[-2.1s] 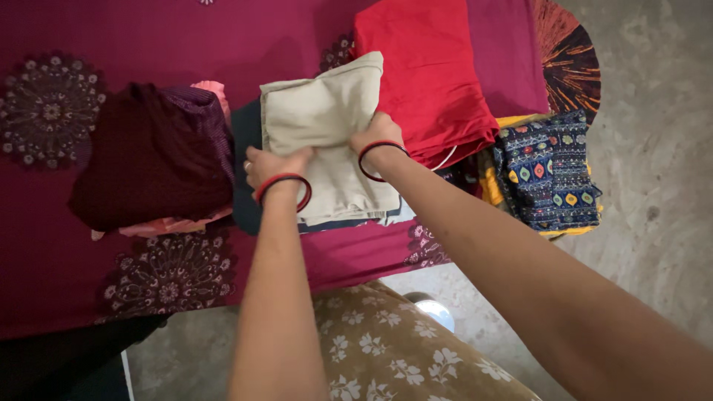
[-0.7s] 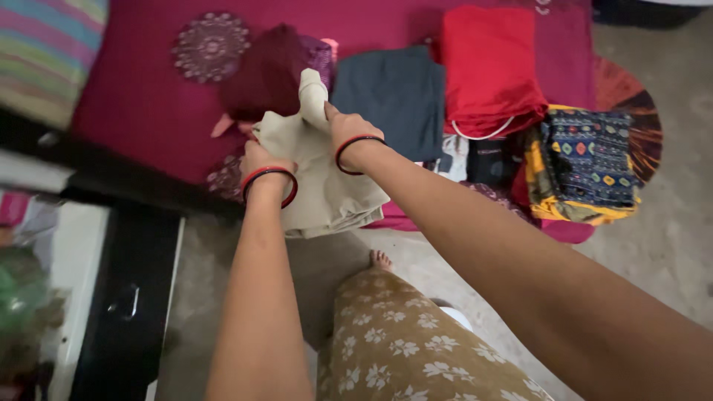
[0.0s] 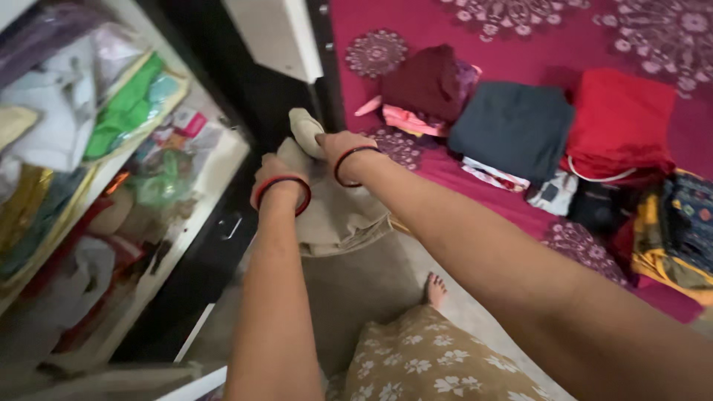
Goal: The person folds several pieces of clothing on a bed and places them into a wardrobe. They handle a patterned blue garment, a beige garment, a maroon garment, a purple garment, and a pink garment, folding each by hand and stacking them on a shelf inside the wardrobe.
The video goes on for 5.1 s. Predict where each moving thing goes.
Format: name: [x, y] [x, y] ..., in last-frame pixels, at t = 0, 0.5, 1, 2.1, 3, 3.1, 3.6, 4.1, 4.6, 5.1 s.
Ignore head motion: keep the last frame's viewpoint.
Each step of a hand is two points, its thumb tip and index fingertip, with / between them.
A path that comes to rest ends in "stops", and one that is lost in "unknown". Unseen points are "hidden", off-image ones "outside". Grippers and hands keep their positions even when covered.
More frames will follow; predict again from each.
folded beige garment: [325, 195] [176, 151] outside outside outside outside outside outside outside outside
left hand: [300, 176]/[272, 164] [156, 137]/[87, 132] outside outside outside outside outside outside outside outside
right hand: [342, 165]/[324, 143] [193, 110]/[152, 65] outside outside outside outside outside outside outside outside

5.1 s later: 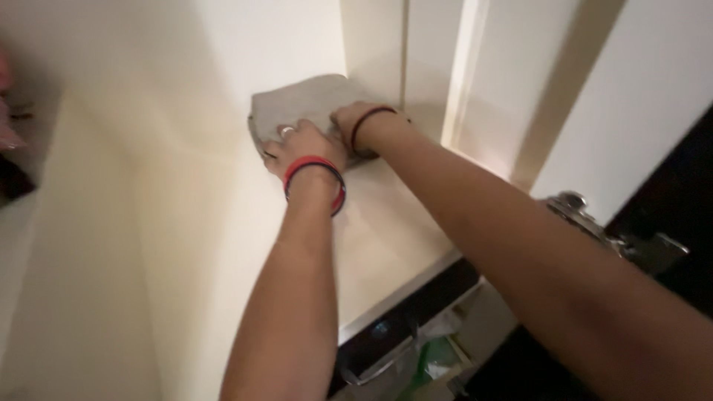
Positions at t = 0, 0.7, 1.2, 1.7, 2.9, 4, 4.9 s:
folded beige garment: [315, 120] [320, 121] [315, 125] [312, 125] [285, 179] hidden hidden
left hand: [334, 131]/[307, 131] [336, 142]/[314, 131] [332, 153]/[321, 137] [336, 146]/[323, 151] [388, 236]/[362, 196] outside outside
right hand: [342, 143]/[336, 125] [339, 155]/[331, 125] [338, 153]/[325, 130] [347, 161]/[339, 131] [388, 250]/[375, 192] outside outside

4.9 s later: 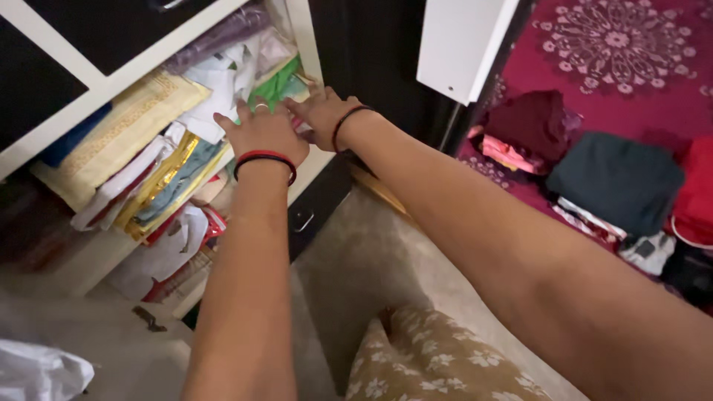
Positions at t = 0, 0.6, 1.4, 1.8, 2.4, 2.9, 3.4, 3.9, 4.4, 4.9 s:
left hand: [303, 139]/[277, 105] [387, 172]/[373, 158] [546, 205]/[558, 171] [611, 226]/[619, 197] [676, 232]/[681, 206] [658, 205]/[669, 191] [606, 173]/[615, 152] [559, 153]/[556, 136] [541, 169]/[539, 135] [524, 174]/[521, 144]
right hand: [304, 140]/[285, 99] [390, 182]/[372, 146] [546, 206]/[547, 173] [612, 223]/[622, 194] [666, 232]/[682, 207] [654, 213]/[667, 193] [611, 176]/[620, 158] [578, 156]/[580, 140] [538, 164]/[542, 149] [516, 165]/[534, 160]

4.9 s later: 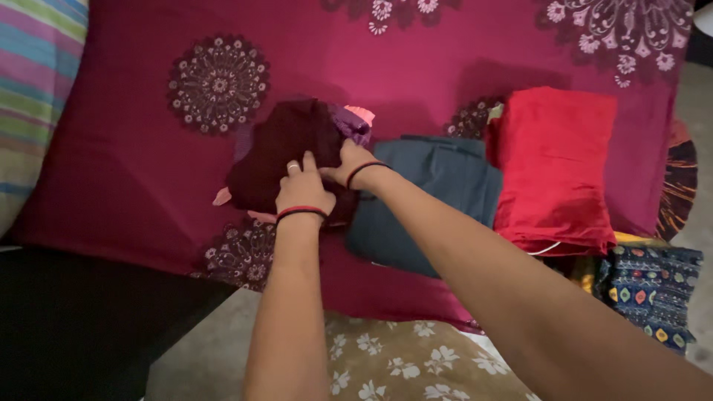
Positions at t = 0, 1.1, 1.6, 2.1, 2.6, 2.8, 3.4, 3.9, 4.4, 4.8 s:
folded maroon garment: [292, 159] [280, 154] [285, 160] [283, 164] [295, 161] [303, 158] [313, 180] [362, 263] [345, 380] outside
left hand: [324, 194]/[305, 151] [283, 157]/[246, 153] [283, 168]/[250, 154] [276, 165]/[243, 148] [287, 153]/[257, 130] [295, 153]/[261, 124] [286, 163]/[259, 133] [318, 230]/[269, 199] [293, 330]/[259, 311] [228, 394]/[201, 372]
right hand: [318, 175]/[348, 144] [308, 165]/[335, 150] [311, 169]/[336, 146] [303, 162]/[325, 142] [315, 153]/[329, 129] [325, 148]/[337, 118] [326, 158]/[345, 123] [349, 201]/[357, 160] [318, 280]/[316, 221] [249, 363]/[250, 303]

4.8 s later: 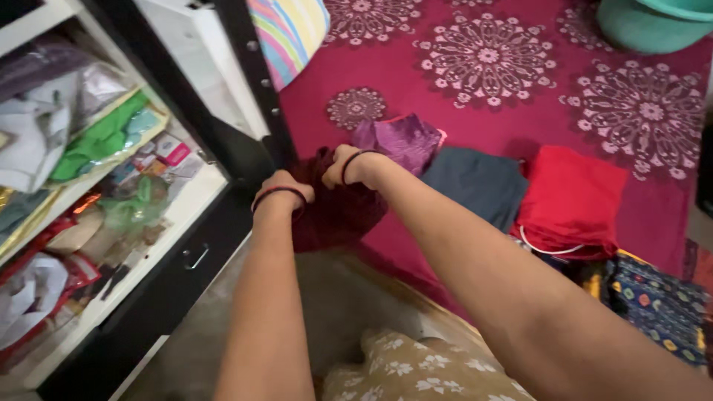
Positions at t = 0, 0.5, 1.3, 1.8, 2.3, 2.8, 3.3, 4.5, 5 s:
folded maroon garment: [331, 200] [224, 212] [51, 118] outside outside outside outside outside outside
left hand: [308, 197]/[291, 189] [205, 212]/[192, 207] [36, 143]/outside outside outside outside outside outside outside
right hand: [329, 186]/[337, 168] [229, 194]/[236, 176] [77, 91]/[68, 67] outside outside outside outside outside outside

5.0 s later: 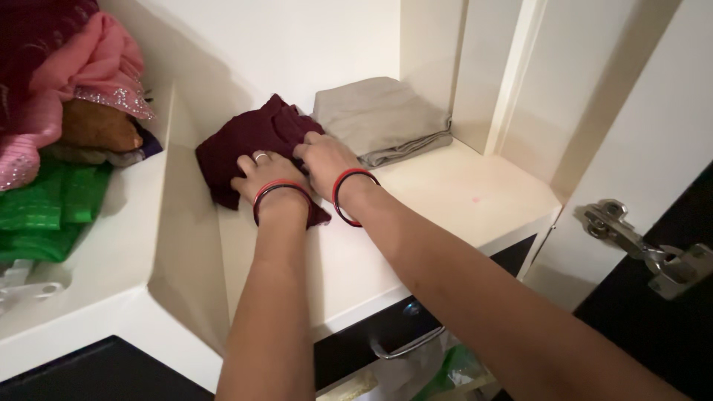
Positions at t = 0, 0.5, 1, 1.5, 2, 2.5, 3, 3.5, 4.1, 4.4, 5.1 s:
folded maroon garment: [263, 148] [264, 141] [266, 142] [262, 143] [264, 146] [261, 146] [259, 172] stops
left hand: [300, 178]/[265, 156] [294, 154]/[270, 132] [296, 155]/[269, 131] [311, 169]/[287, 158] [301, 162]/[281, 138] [305, 161]/[288, 127] [328, 181]/[304, 148] [368, 226]/[347, 209] [370, 266]/[354, 250] [393, 303]/[371, 269] outside
right hand: [313, 168]/[300, 158] [315, 159]/[305, 156] [307, 158]/[298, 139] [325, 169]/[311, 156] [318, 180]/[306, 159] [317, 178]/[304, 155] [333, 181]/[320, 141] [373, 223]/[355, 190] [376, 263]/[370, 245] [404, 304]/[388, 261] outside

